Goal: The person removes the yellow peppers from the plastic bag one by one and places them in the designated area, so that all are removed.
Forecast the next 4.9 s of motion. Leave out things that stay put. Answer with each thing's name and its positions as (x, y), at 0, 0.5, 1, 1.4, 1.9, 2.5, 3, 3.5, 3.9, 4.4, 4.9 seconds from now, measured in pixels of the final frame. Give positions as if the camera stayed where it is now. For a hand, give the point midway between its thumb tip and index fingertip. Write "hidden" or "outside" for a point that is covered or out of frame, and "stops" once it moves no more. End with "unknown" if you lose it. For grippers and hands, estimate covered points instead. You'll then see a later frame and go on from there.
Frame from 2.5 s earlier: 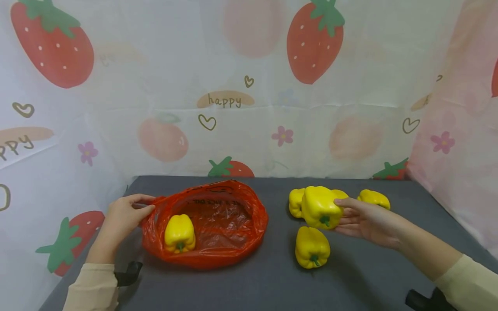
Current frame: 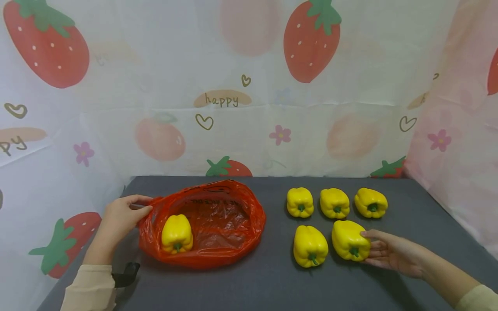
right hand: (353, 230) (352, 234) (353, 235) (353, 234) (353, 233) (355, 228) (349, 197) (305, 194) (273, 194) (246, 199) (222, 208)

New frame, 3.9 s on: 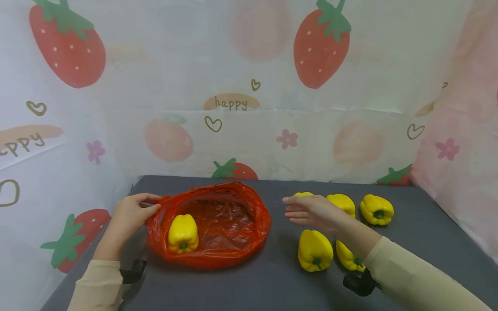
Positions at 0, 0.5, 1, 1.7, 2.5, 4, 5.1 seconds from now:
yellow bell pepper: (183, 234) (183, 234) (183, 234) (183, 234) (183, 234) (186, 233) (213, 218)
right hand: (279, 197) (252, 201) (228, 209) (207, 217) (197, 223) (197, 224) (224, 212)

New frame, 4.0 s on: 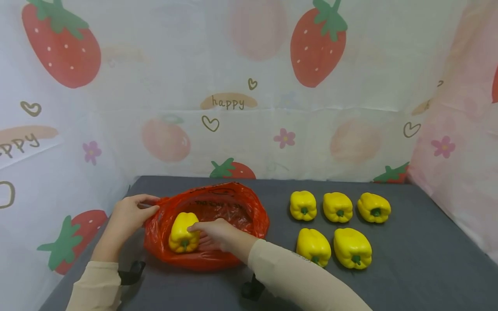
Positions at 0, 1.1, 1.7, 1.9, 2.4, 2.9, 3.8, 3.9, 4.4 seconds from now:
yellow bell pepper: (184, 232) (211, 217) (237, 214) (242, 214) (263, 209) (275, 208) (295, 206) (296, 206) (313, 201)
right hand: (195, 224) (222, 212) (245, 209) (251, 208) (269, 206) (281, 204) (298, 202) (299, 202) (314, 198)

